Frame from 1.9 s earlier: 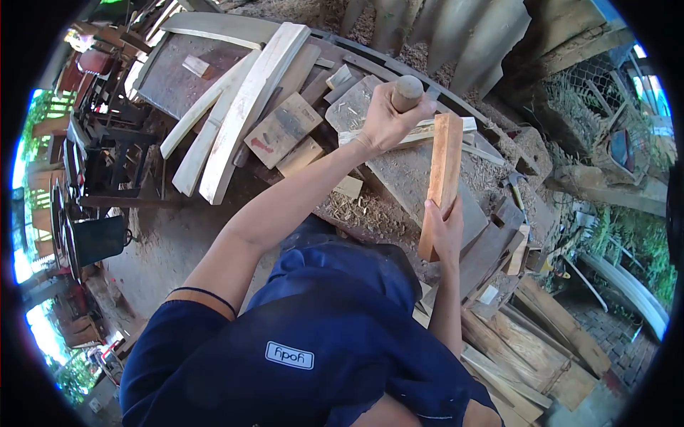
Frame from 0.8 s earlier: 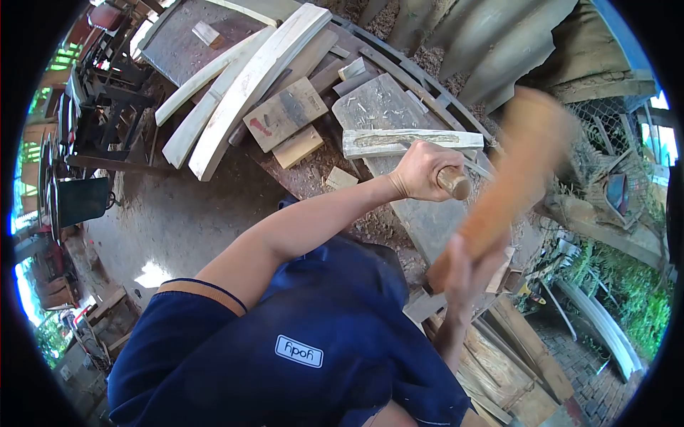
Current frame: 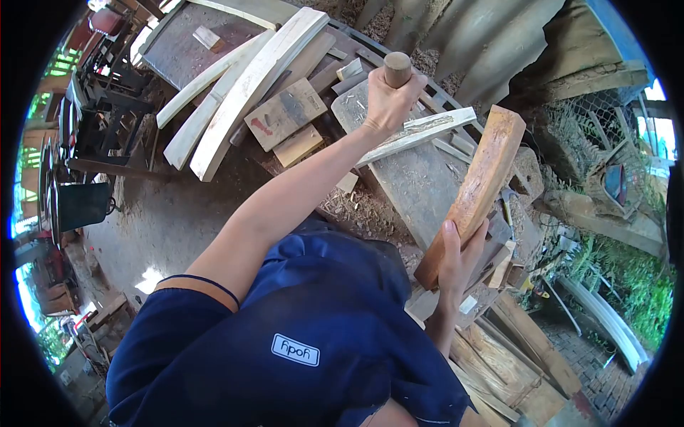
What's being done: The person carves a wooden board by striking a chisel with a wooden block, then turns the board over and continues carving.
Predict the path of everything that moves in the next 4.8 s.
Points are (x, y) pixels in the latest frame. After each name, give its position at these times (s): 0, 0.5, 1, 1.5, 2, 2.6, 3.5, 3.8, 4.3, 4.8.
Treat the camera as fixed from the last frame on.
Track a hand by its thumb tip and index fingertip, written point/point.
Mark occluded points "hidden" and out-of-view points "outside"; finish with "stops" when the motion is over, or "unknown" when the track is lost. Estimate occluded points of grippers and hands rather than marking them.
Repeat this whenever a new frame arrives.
wooden-handled chisel: (397, 73) (441, 143) (448, 167) (413, 103) (402, 93) (453, 176) (416, 108) (454, 171) (446, 150) (398, 90)
orange-brown wooden mallet block: (477, 192) (523, 207) (490, 176) (470, 175) (476, 201) (525, 221) (476, 206) (541, 254) (469, 193) (472, 207)
left hand: (424, 79)/(419, 90) (455, 147)/(446, 142) (455, 171)/(452, 161) (434, 110)/(431, 114) (427, 98)/(422, 108) (459, 180)/(453, 171) (440, 117)/(434, 121) (462, 177)/(463, 165) (461, 160)/(459, 150) (426, 98)/(416, 105)
right hand: (451, 221)/(469, 209) (476, 231)/(501, 212) (448, 224)/(488, 203) (440, 213)/(465, 197) (451, 229)/(470, 217) (470, 246)/(501, 232) (446, 237)/(467, 222) (471, 262)/(495, 233) (432, 232)/(465, 215) (441, 237)/(466, 226)

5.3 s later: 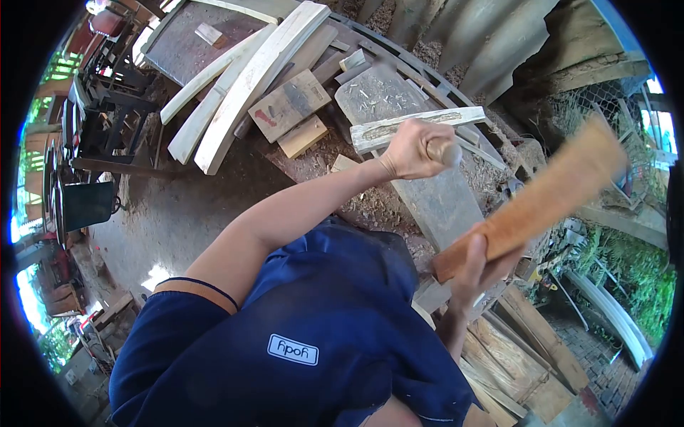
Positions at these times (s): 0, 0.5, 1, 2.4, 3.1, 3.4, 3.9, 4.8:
wooden-handled chisel: (440, 149) (443, 160) (397, 65) (463, 153) (413, 98) (398, 93) (406, 104) (414, 105)
orange-brown wooden mallet block: (531, 209) (465, 171) (478, 190) (512, 187) (469, 176) (445, 189) (443, 188) (453, 192)
pale board with carved groove: (416, 120) (416, 120) (413, 124) (418, 117) (418, 117) (417, 139) (420, 145) (396, 138)
left hand: (454, 156)/(444, 149) (452, 170)/(463, 152) (425, 73)/(420, 81) (470, 156)/(464, 144) (439, 98)/(435, 105) (426, 92)/(419, 104) (434, 109)/(427, 115) (441, 111)/(432, 117)
right hand: (475, 231)/(506, 213) (433, 219)/(461, 204) (450, 222)/(475, 208) (476, 218)/(504, 198) (441, 203)/(468, 189) (434, 205)/(456, 207) (432, 201)/(454, 202) (396, 252)/(402, 245)

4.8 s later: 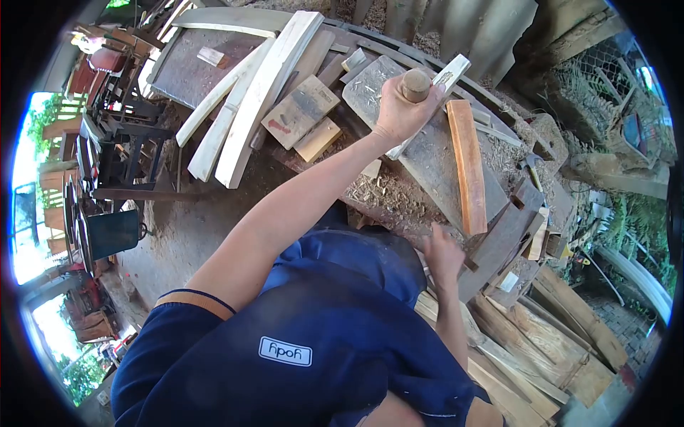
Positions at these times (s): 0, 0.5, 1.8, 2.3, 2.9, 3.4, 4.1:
wooden-handled chisel: (415, 86) (412, 76) (390, 56) (426, 85) (457, 150) (400, 62) (445, 116)
orange-brown wooden mallet block: (468, 167) (464, 158) (480, 166) (482, 175) (505, 153) (474, 164) (507, 152)
left hand: (441, 88)/(434, 96) (444, 81)/(430, 92) (421, 57)/(417, 68) (451, 87)/(441, 98) (464, 161)/(469, 146) (431, 71)/(421, 82) (463, 115)/(451, 115)
right hand: (423, 241)/(429, 233) (460, 177)/(486, 163) (475, 187)/(504, 159) (478, 194)/(505, 171) (478, 199)/(518, 162) (467, 189)/(499, 160) (492, 184)/(519, 161)

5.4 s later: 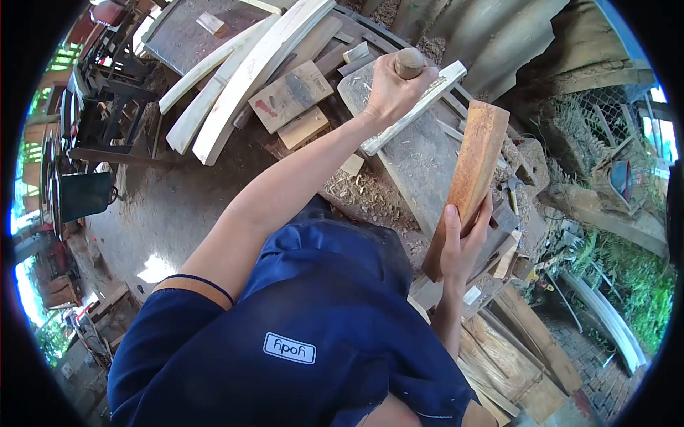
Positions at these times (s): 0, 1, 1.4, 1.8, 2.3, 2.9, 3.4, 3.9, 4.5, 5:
wooden-handled chisel: (408, 65) (463, 144) (425, 145) (348, 79) (405, 91) (443, 173) (445, 162) (407, 63) (427, 84) (448, 157)
orange-brown wooden mallet block: (470, 186) (527, 191) (456, 153) (438, 166) (470, 168) (524, 174) (515, 186) (469, 179) (466, 181) (524, 203)
left hand: (435, 71)/(429, 79) (466, 154)/(469, 140) (439, 162)/(431, 151) (361, 38)/(358, 54) (435, 90)/(420, 96) (444, 180)/(442, 169) (440, 169)/(449, 160) (445, 80)/(429, 83) (460, 102)/(442, 105) (444, 169)/(453, 158)
right hand: (454, 206)/(487, 185) (486, 209)/(522, 190) (445, 172)/(475, 150) (430, 176)/(460, 158) unknown

